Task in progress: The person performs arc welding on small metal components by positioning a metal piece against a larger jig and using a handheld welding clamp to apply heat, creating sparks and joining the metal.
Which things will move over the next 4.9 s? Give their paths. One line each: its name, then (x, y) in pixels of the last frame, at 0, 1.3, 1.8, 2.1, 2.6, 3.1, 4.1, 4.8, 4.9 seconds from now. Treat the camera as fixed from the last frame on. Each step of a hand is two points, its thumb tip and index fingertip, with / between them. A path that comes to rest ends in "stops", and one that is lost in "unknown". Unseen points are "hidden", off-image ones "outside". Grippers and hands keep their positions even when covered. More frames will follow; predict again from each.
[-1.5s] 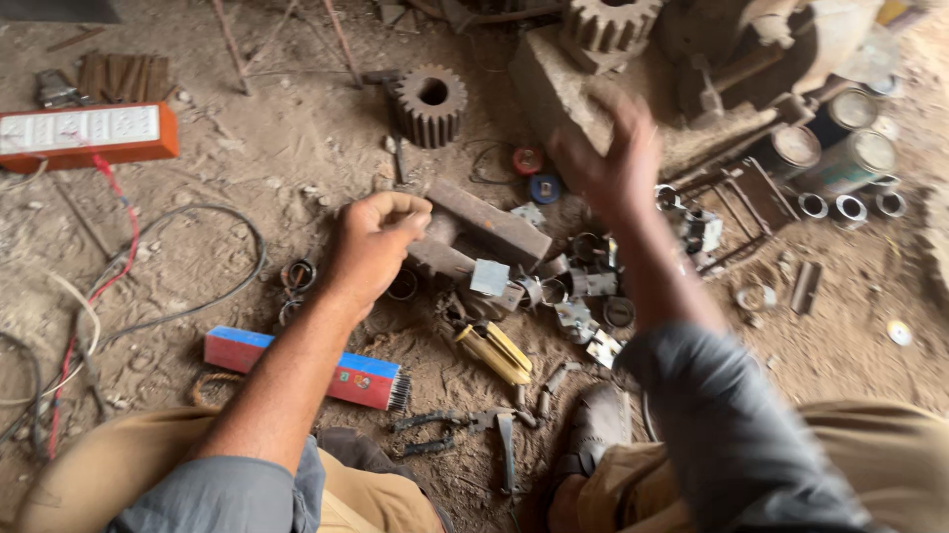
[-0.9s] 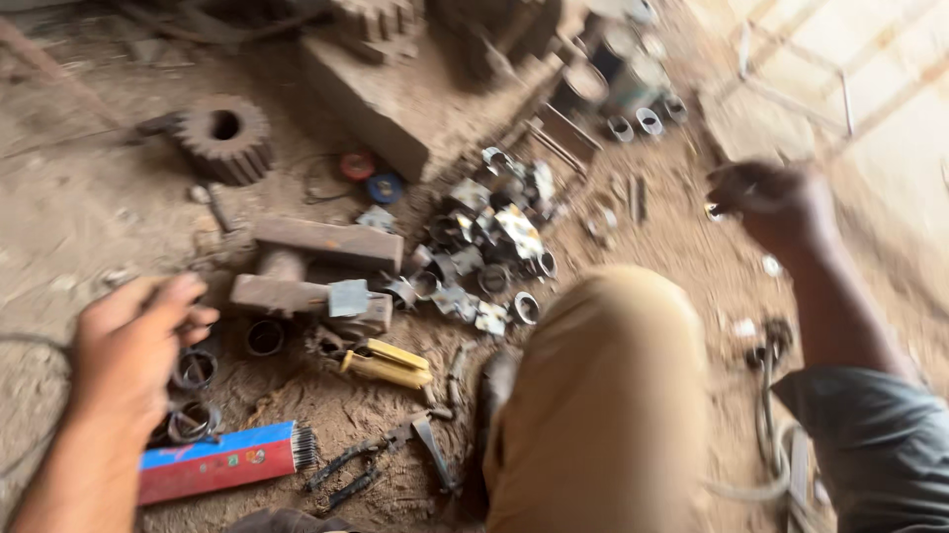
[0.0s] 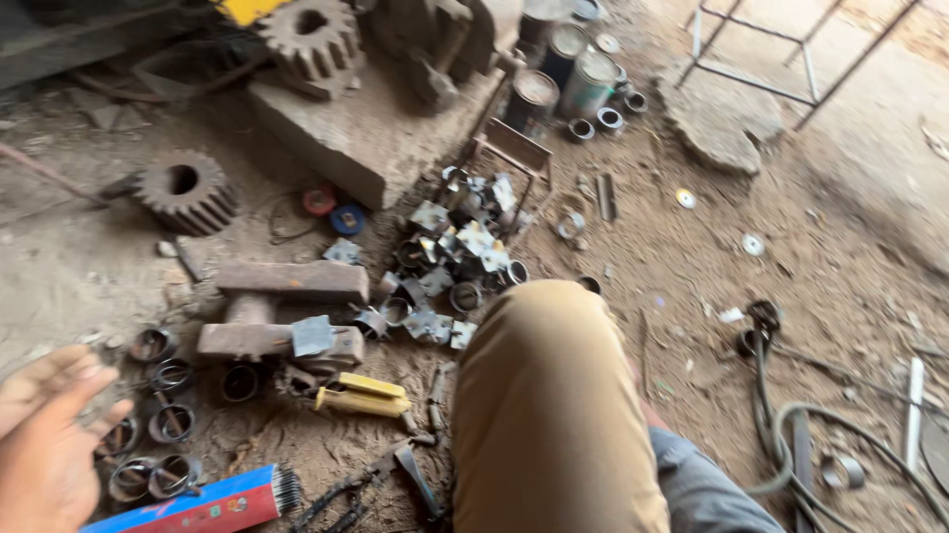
yellow and black welding electrode holder: (588, 327) (351, 286) (265, 381) (250, 394) (242, 393) (269, 392) (344, 383) (364, 394) (354, 402)
left hand: (97, 377)/(80, 364) (349, 356)/(364, 343) (302, 436)/(305, 417) (284, 446)/(287, 420) (266, 454)/(281, 429) (278, 455)/(292, 439) (338, 472)/(339, 435) (337, 489)/(334, 435) (331, 487)/(324, 440)
right hand: (596, 334)/(605, 351) (362, 335)/(381, 328) (281, 486)/(302, 436) (285, 489)/(287, 465) (309, 477)/(262, 466) (292, 452)/(313, 363) (325, 462)/(356, 375) (339, 455)/(362, 403) (333, 467)/(353, 415)

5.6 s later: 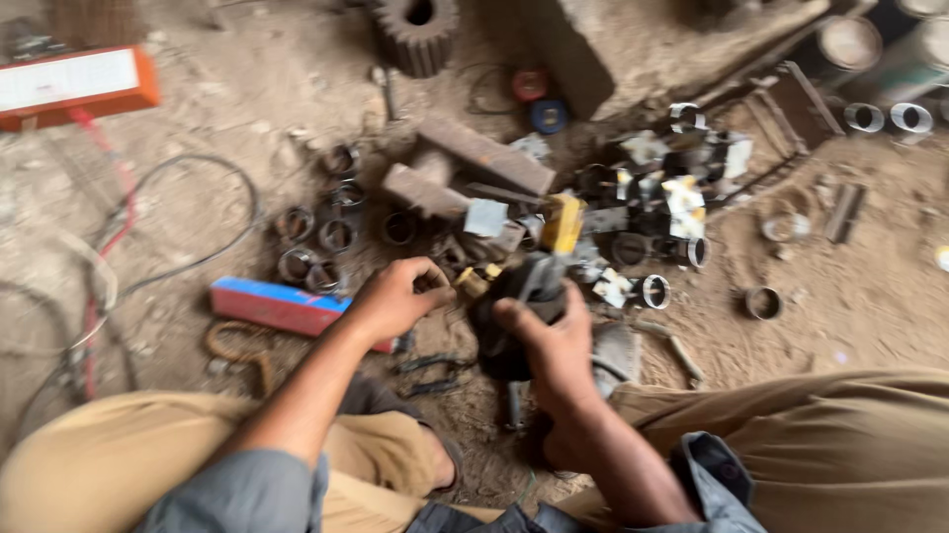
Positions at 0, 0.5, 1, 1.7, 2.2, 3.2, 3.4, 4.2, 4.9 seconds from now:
yellow and black welding electrode holder: (544, 277) (581, 253) (598, 252) (610, 249) (610, 235) (535, 253) stops
dark-handled pliers: (445, 372) (445, 372) (452, 366) (446, 373) (438, 239) (428, 209) (425, 203) (424, 198) (423, 195)
left hand: (449, 300)/(438, 292) (428, 378)/(437, 341) (424, 370)/(440, 343) (431, 371)/(416, 356) (440, 255)/(411, 262) (456, 273)/(428, 271) (455, 274)/(429, 282) stops
right hand: (500, 310)/(523, 284) (541, 272)/(560, 262) (551, 269)/(576, 252) (560, 267)/(586, 247) (559, 256)/(591, 239) (499, 287)/(537, 263) stops

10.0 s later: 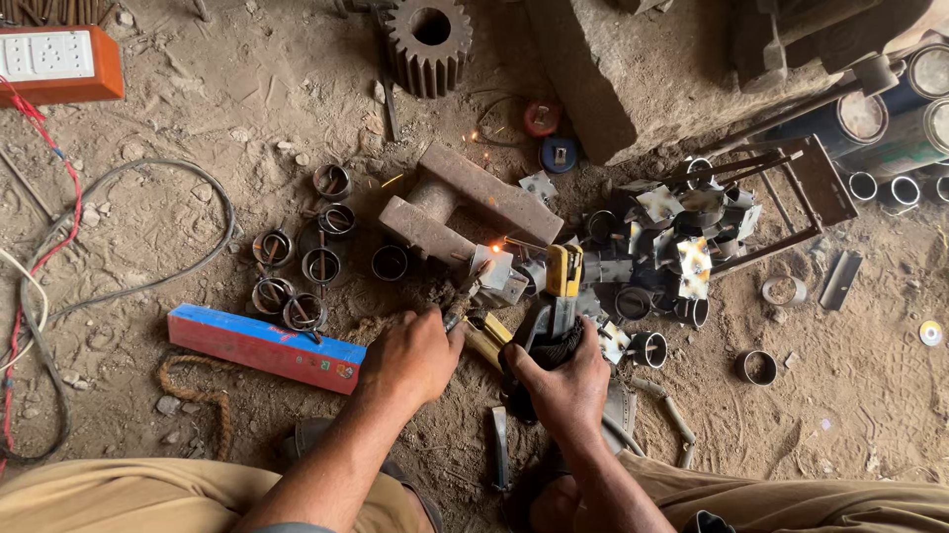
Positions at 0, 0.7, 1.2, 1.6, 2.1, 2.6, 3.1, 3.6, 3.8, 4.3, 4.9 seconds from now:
yellow and black welding electrode holder: (559, 315) (553, 318) (573, 321) (574, 351) (567, 347) (564, 349) (580, 342) stops
right hand: (514, 350)/(557, 323) (509, 355)/(552, 327) (525, 347)/(571, 329) (528, 379)/(570, 362) (523, 378)/(562, 363) (518, 379)/(562, 355) (532, 369)/(574, 350) (522, 378)/(564, 360) stops

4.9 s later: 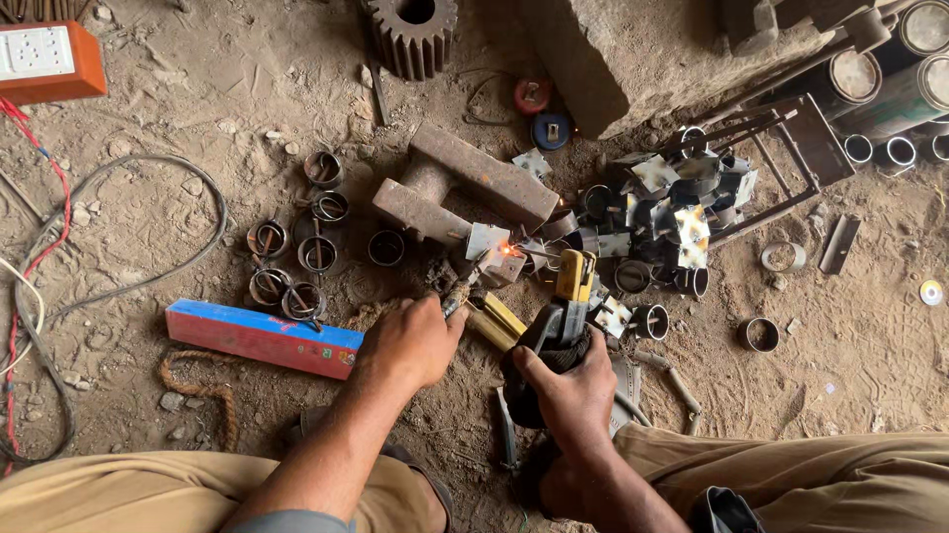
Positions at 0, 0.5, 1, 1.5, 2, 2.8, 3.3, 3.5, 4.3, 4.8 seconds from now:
yellow and black welding electrode holder: (569, 320) (564, 321) (561, 317) (567, 308) (528, 300) (528, 295) (527, 296) (535, 294) (530, 294) (539, 289)
right hand: (521, 352)/(562, 333) (517, 355)/(556, 337) (523, 356)/(559, 335) (518, 343)/(559, 320) (491, 344)/(534, 303) (492, 340)/(535, 300) (492, 341)/(534, 300) (498, 339)/(543, 297) (494, 341)/(536, 301) (500, 333)/(544, 297)

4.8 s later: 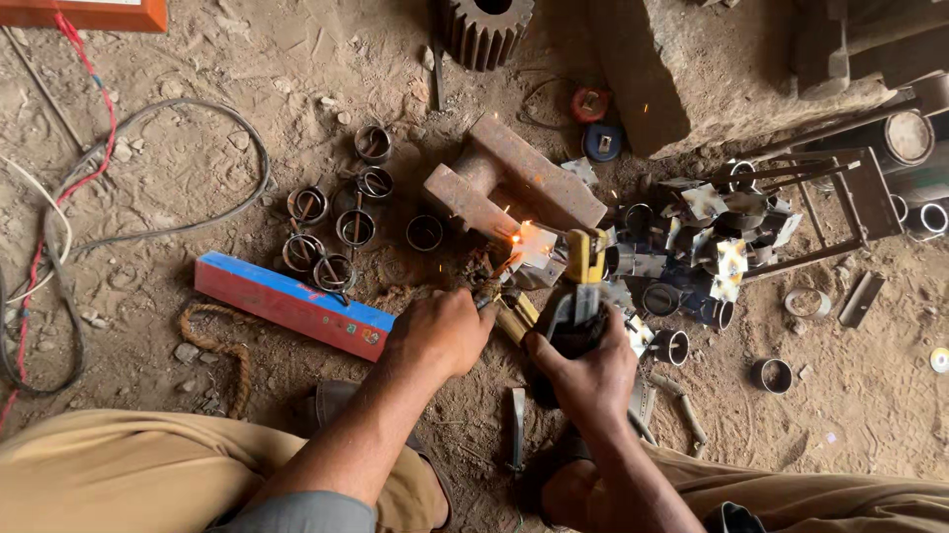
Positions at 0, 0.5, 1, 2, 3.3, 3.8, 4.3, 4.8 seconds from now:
yellow and black welding electrode holder: (581, 302) (572, 305) (571, 305) (583, 328) stops
right hand: (537, 338)/(583, 310) (532, 344)/(575, 315) (534, 349)/(574, 323) (541, 366)/(588, 336) stops

